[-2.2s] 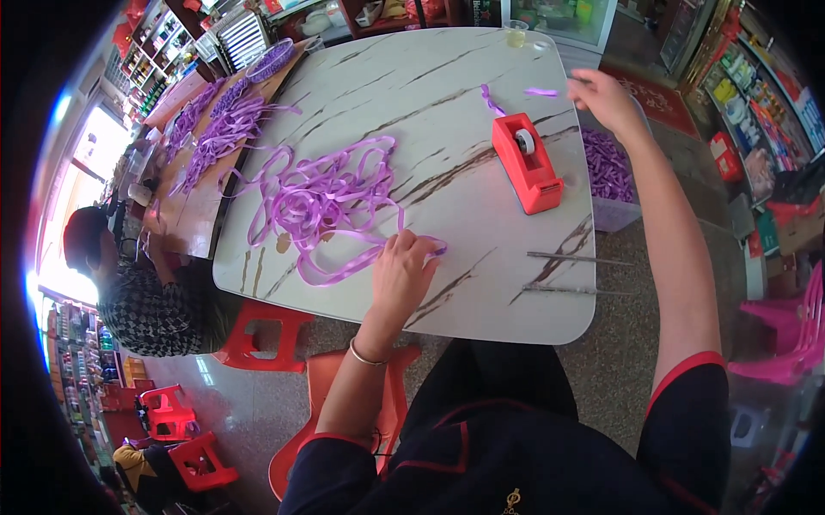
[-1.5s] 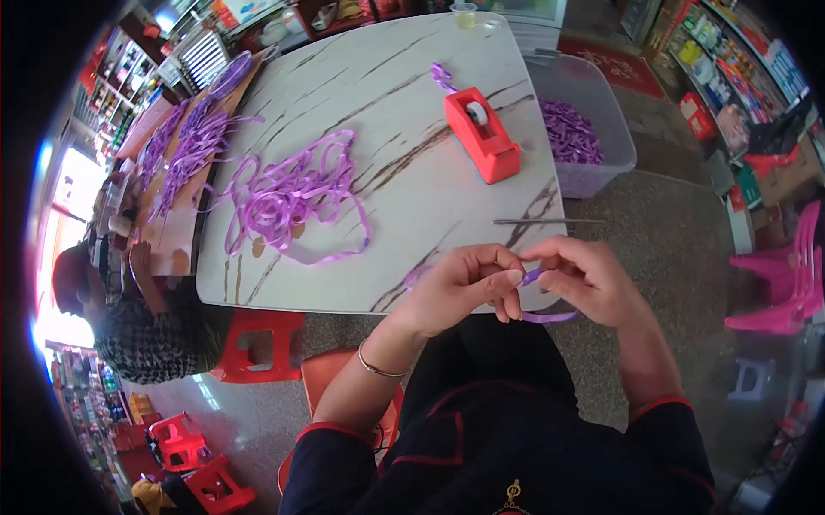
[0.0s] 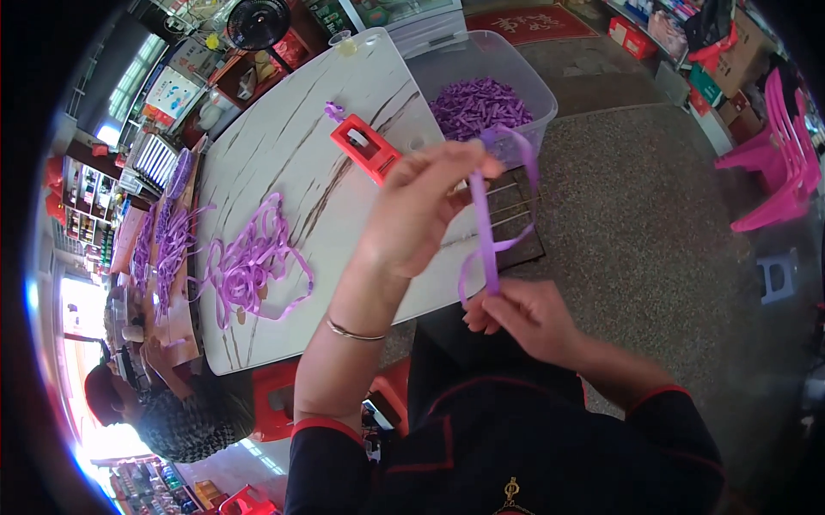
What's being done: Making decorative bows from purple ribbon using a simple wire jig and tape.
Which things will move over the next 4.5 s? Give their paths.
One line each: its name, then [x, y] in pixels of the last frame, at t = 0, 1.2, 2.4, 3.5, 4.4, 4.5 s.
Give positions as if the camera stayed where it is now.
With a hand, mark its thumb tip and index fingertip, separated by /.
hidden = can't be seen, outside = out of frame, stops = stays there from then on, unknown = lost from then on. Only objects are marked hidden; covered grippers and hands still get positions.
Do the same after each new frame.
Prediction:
purple ribbon loop: [485, 225] [530, 278] [515, 281] [515, 284] [527, 215] [531, 207]
left hand: [459, 153]/[484, 163] [458, 276]/[453, 292] [493, 291]/[475, 298] [504, 287]/[497, 295] [473, 186]/[474, 184] [473, 181]/[476, 178]
right hand: [486, 302]/[472, 307] [584, 278]/[602, 233] [574, 268]/[565, 254] [522, 280]/[524, 301] [550, 195]/[543, 206] [537, 191]/[530, 201]

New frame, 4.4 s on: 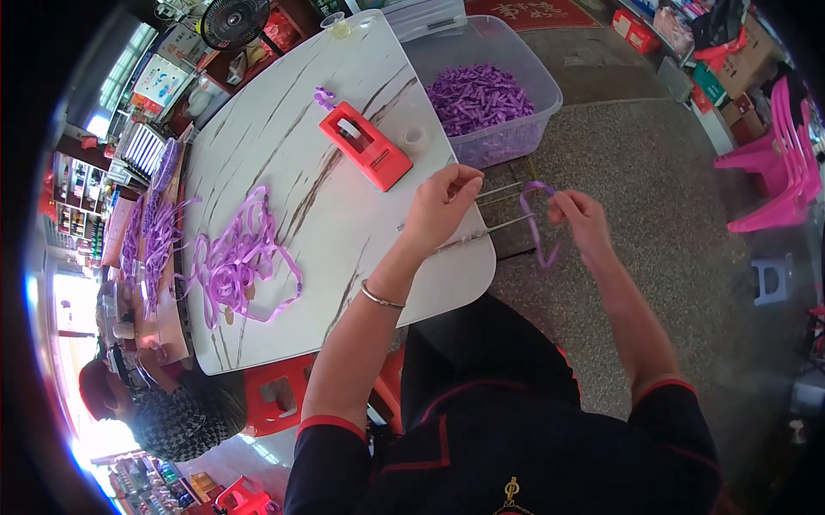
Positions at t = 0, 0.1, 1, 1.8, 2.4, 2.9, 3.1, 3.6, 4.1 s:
purple ribbon loop: [534, 216] [539, 208] [500, 215] [524, 280] [530, 281] [533, 288] [532, 289] [530, 280] [536, 290]
left hand: [478, 183]/[478, 180] [478, 177]/[480, 173] [496, 189]/[486, 187] [492, 185]/[479, 185] stops
right hand: [558, 195]/[550, 206] [545, 190]/[536, 200] [507, 209]/[501, 211] [558, 370]/[555, 371] [558, 378]/[556, 381] [565, 386]/[559, 387] [559, 396]/[557, 392] [562, 370]/[556, 372] [569, 386]/[561, 390]

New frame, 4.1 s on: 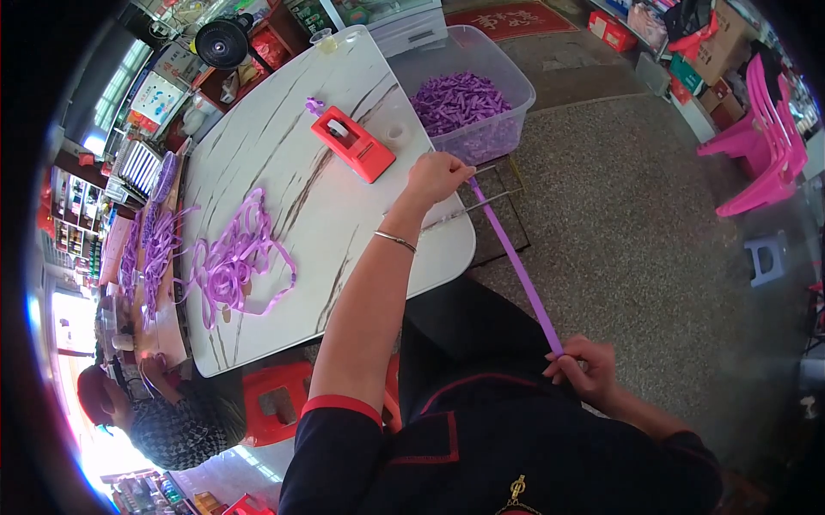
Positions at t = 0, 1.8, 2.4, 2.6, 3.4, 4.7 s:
purple ribbon loop: [517, 265] [512, 265] [500, 192] [462, 117] [479, 191] [468, 176]
left hand: [471, 172]/[464, 175] [471, 172]/[463, 177] [470, 173]/[463, 175] [471, 179]/[461, 184] [465, 171]/[462, 172] [451, 162]/[449, 170]
right hand: [559, 355]/[551, 360] [552, 357]/[546, 363] [550, 168]/[515, 162] [446, 40]/[427, 47] [455, 153]/[453, 160] [457, 138]/[448, 148]

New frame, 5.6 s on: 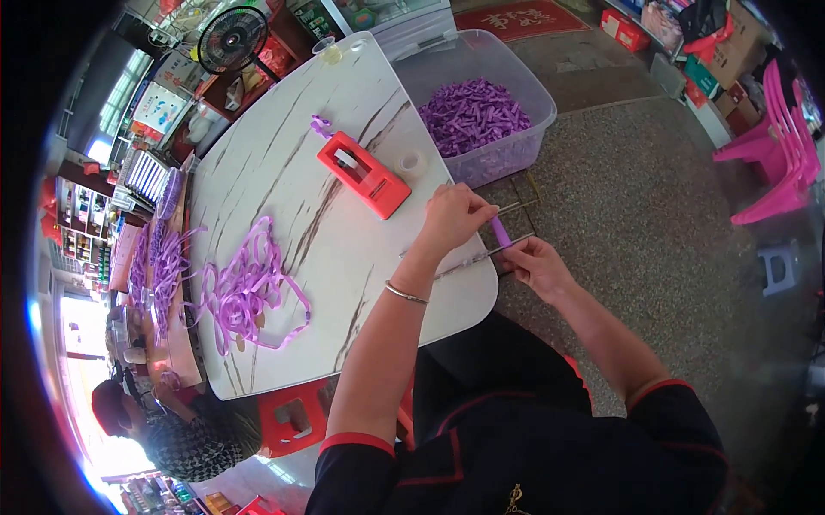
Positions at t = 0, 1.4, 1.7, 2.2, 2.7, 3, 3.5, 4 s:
purple ribbon loop: [500, 232] [498, 233] [500, 235] [498, 235] [502, 251] [500, 239] stops
piece of clear tape: hidden hidden hidden [360, 162] [397, 193] [410, 185] [500, 227] [503, 228]
left hand: [489, 212]/[482, 208] [489, 261]/[502, 256] [495, 274]/[503, 259] [503, 271]/[504, 258] [497, 272]/[510, 260] [496, 276]/[510, 257] stops
right hand: [508, 249]/[511, 252] [516, 236]/[524, 249] [408, 154]/[411, 158] [363, 165]/[376, 165] [401, 197]/[413, 197] [420, 187]/[430, 181] [502, 224]/[514, 220] [508, 225]/[516, 217]

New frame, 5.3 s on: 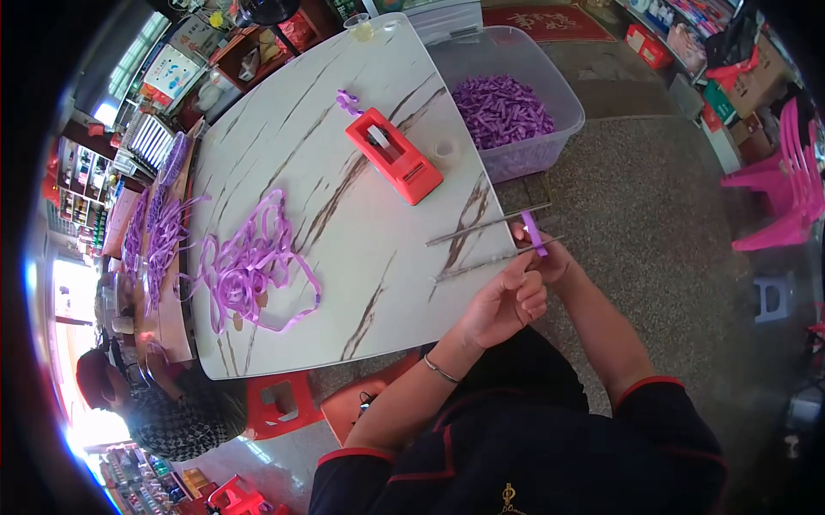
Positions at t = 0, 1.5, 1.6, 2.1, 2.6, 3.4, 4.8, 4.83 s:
purple ribbon loop: [534, 233] [535, 233] [536, 233] [534, 233] [536, 233] [536, 233] [586, 188] [579, 176]
left hand: [522, 278]/[540, 252] [525, 280]/[543, 249] [526, 279]/[542, 250] [525, 279]/[539, 255] [525, 280]/[540, 253] [525, 281]/[541, 253] [509, 311]/[535, 285] [505, 311]/[531, 285]
right hand: [529, 231]/[519, 236] [547, 222]/[537, 230] [545, 222]/[534, 232] [527, 231]/[515, 238] [530, 220]/[526, 235] [540, 222]/[538, 230] [571, 178]/[581, 186] [563, 168]/[576, 176]

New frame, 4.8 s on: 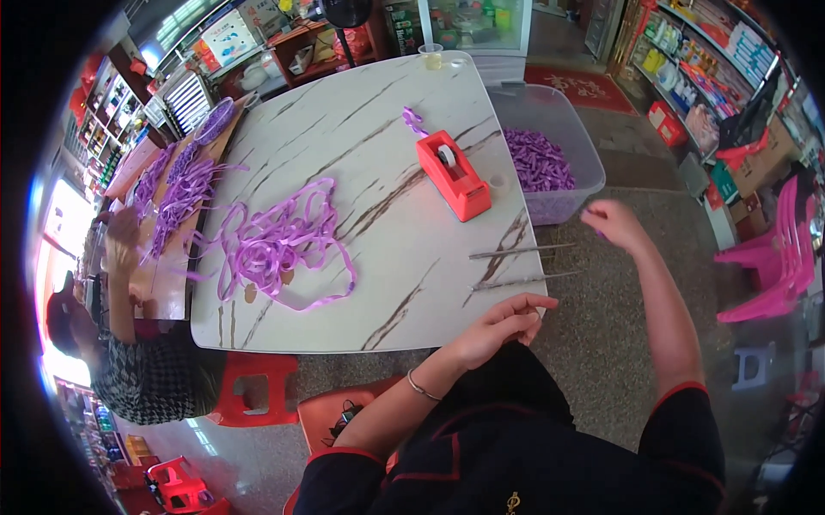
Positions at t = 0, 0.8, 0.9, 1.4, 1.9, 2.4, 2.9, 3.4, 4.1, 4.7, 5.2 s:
purple ribbon loop: [335, 295] [330, 293] [340, 288] [451, 301] [534, 313] [576, 312] [620, 278] [598, 283] [591, 274] [579, 304] [611, 302]
tangled pile of purple ribbons: [278, 242] [278, 242] [278, 238] [312, 257] stops
left hand: [535, 317]/[555, 302] [511, 372]/[522, 371] [504, 364]/[515, 362] [430, 271]/[426, 244] [351, 256]/[346, 230] [546, 292]/[558, 287] [603, 290]/[606, 304] [601, 261]/[608, 269] [561, 224]/[571, 238] [546, 192]/[553, 205] [564, 290]/[561, 299]
right hand: [585, 217]/[594, 226] [378, 305]/[356, 286] [397, 306]/[378, 289] [516, 322]/[506, 316] [600, 287]/[587, 296] [593, 293]/[591, 284] [614, 286]/[617, 267] [575, 322]/[563, 323] [597, 353]/[595, 346] [572, 416]/[569, 410] [641, 332]/[660, 302]

